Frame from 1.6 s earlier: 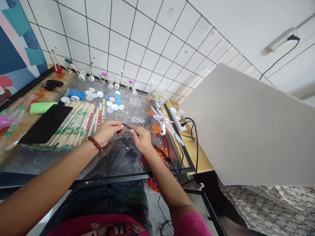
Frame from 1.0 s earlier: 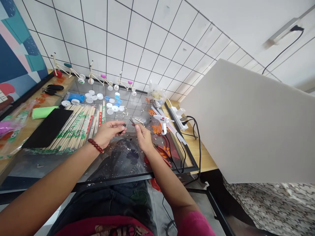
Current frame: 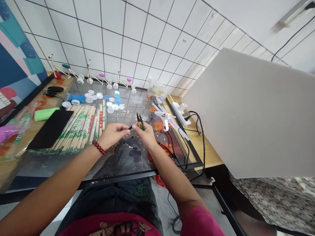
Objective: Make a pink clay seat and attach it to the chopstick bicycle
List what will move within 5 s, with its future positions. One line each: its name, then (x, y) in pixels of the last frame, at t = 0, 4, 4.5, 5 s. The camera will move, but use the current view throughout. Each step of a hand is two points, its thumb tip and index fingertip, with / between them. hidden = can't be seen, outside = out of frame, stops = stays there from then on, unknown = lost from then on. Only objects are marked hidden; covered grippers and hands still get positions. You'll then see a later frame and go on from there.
small snips with green-yellow handle: (141, 123) (166, 134) (179, 137) (185, 149)
short black tube piece: (130, 128) hidden hidden (31, 160)
right hand: (133, 124)/(135, 128) (165, 135)/(165, 136) (177, 138)/(177, 138) (154, 144)/(158, 145)

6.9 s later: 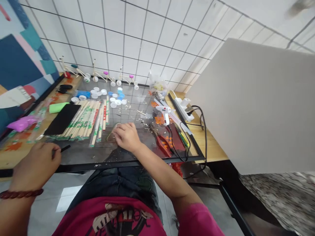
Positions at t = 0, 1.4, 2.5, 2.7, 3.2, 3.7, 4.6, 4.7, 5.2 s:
short black tube piece: (64, 149) (66, 150) (84, 120) (84, 120) (84, 120) hidden hidden hidden hidden
left hand: (58, 149)/(58, 151) (60, 149)/(61, 153) (111, 137)/(114, 122) (113, 136)/(112, 121) (101, 149)/(106, 130) (108, 123)/(100, 123) (113, 118)/(106, 117) (117, 118)/(109, 121) (115, 119)/(110, 122)
right hand: (115, 134)/(114, 134) (115, 134)/(114, 135) (115, 135)/(114, 135) (115, 135)/(114, 136) (116, 135)/(114, 135) (114, 133)/(113, 133) (124, 112)/(125, 114) (121, 107)/(122, 111) (117, 114)/(116, 118)

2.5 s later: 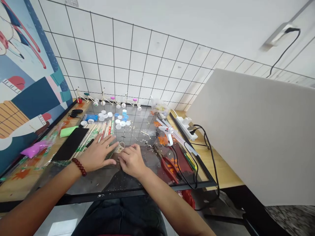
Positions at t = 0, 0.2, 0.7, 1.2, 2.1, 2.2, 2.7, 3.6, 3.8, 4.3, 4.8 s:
clear green-printed chopstick wrapper: hidden hidden hidden hidden (117, 132) (116, 132) (117, 133) (119, 137) (121, 137) (117, 134) (107, 141)
wooden chopstick: hidden hidden hidden hidden (116, 132) (115, 132) (117, 133) (119, 137) (121, 138) (116, 134) (105, 140)
wooden chopstick: hidden hidden hidden hidden (116, 132) (116, 132) (117, 133) (120, 137) (122, 137) (117, 134) (105, 140)
left hand: (116, 160)/(119, 144) (117, 158)/(117, 142) (105, 174)/(110, 152) (113, 145)/(105, 145) (118, 140)/(112, 139) (122, 140)/(113, 142) (120, 141)/(114, 143) (107, 128)/(106, 126) (109, 130)/(107, 127) (105, 127)/(101, 125) (82, 124)/(95, 123)
right hand: (120, 158)/(119, 158) (120, 158)/(119, 159) (121, 158)/(119, 158) (119, 156)/(117, 156) (129, 135)/(130, 137) (126, 131)/(127, 134) (122, 137)/(121, 140) (127, 149)/(127, 149) (130, 150)/(129, 146) (126, 150)/(126, 149) (118, 153)/(117, 150)

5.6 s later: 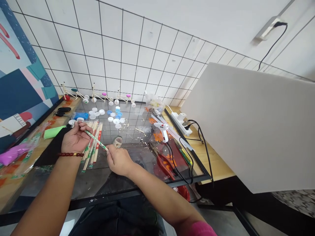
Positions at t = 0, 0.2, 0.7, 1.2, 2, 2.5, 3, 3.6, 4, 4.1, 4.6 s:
clear green-printed chopstick wrapper: (96, 140) (96, 140) (100, 140) (110, 137) (110, 162) (34, 166) (34, 146) stops
wooden chopstick: (95, 140) (95, 140) (98, 139) (104, 126) (124, 141) (137, 134) (123, 145) (119, 142) (120, 145) stops
wooden chopstick: (96, 139) (96, 139) (99, 138) (105, 125) (125, 142) (138, 136) (124, 146) (120, 144) (121, 146) stops
left hand: (78, 123)/(79, 122) (77, 123)/(78, 121) (81, 120)/(83, 121) (108, 127)/(109, 130) (127, 142)/(124, 150) (40, 144)/(42, 144) unknown
right hand: (107, 154)/(105, 150) (108, 152)/(104, 150) (109, 150)/(106, 149) (111, 148)/(109, 146) (133, 127)/(129, 132) (150, 123)/(146, 129) (130, 128)/(128, 135) (124, 132)/(124, 131) (122, 134)/(122, 130) stops

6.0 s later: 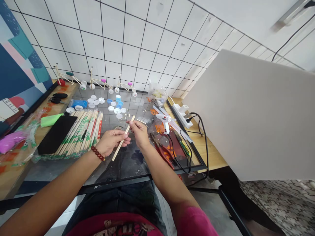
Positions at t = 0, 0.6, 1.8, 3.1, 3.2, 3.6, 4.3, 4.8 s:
red-handled pliers: (161, 149) (161, 149) (161, 149) (159, 142) (154, 141) (150, 143) stops
wooden chopstick: (123, 138) (123, 138) (119, 141) (118, 138) (119, 139) (121, 141) (126, 143) (127, 144)
wooden chopstick: (124, 139) (124, 139) (120, 141) (119, 139) (120, 139) (123, 141) (127, 144) (128, 144)
left hand: (130, 135)/(129, 135) (130, 133)/(129, 135) (127, 128)/(128, 136) (126, 126)/(128, 136) (127, 127)/(129, 137) (129, 131)/(132, 137) (133, 135)/(136, 142) (133, 138)/(131, 149)
right hand: (129, 121)/(126, 124) (129, 121)/(127, 125) (125, 123)/(126, 131) (164, 147)/(161, 154) (161, 147)/(158, 152) (153, 153)/(151, 153) (149, 153)/(147, 151) (149, 154)/(153, 153)

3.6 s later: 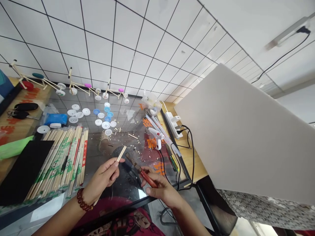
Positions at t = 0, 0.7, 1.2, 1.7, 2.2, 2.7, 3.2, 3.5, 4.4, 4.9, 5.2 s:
red-handled pliers: (142, 173) (141, 171) (141, 171) (141, 172) (139, 173) (138, 173) (139, 176) (145, 163) (146, 148) (144, 158) (138, 168)
wooden chopstick: (111, 172) (116, 173) (118, 174) (117, 175) (118, 175) (117, 178) (115, 181) (111, 177) (120, 184) (111, 177) (109, 180)
wooden chopstick: (113, 172) (118, 174) (119, 175) (118, 176) (119, 176) (118, 179) (116, 182) (113, 178) (121, 185) (112, 177) (117, 189)
left hand: (120, 161)/(123, 162) (125, 165)/(128, 166) (125, 167)/(122, 178) (125, 168)/(122, 178) (126, 168)/(122, 179) (126, 169)/(126, 177) (126, 169)/(127, 172) (122, 163)/(124, 164) (130, 174)/(132, 176) (121, 164)/(123, 161) (121, 165)/(125, 161)
right hand: (146, 193)/(143, 187) (141, 187)/(139, 183) (142, 187)/(145, 184) (143, 190)/(147, 186) (143, 188)/(145, 184) (143, 186)/(137, 174) (140, 192)/(133, 170) (142, 177)/(141, 164) (136, 160)/(140, 150) (139, 168)/(140, 164) (137, 184)/(137, 176)

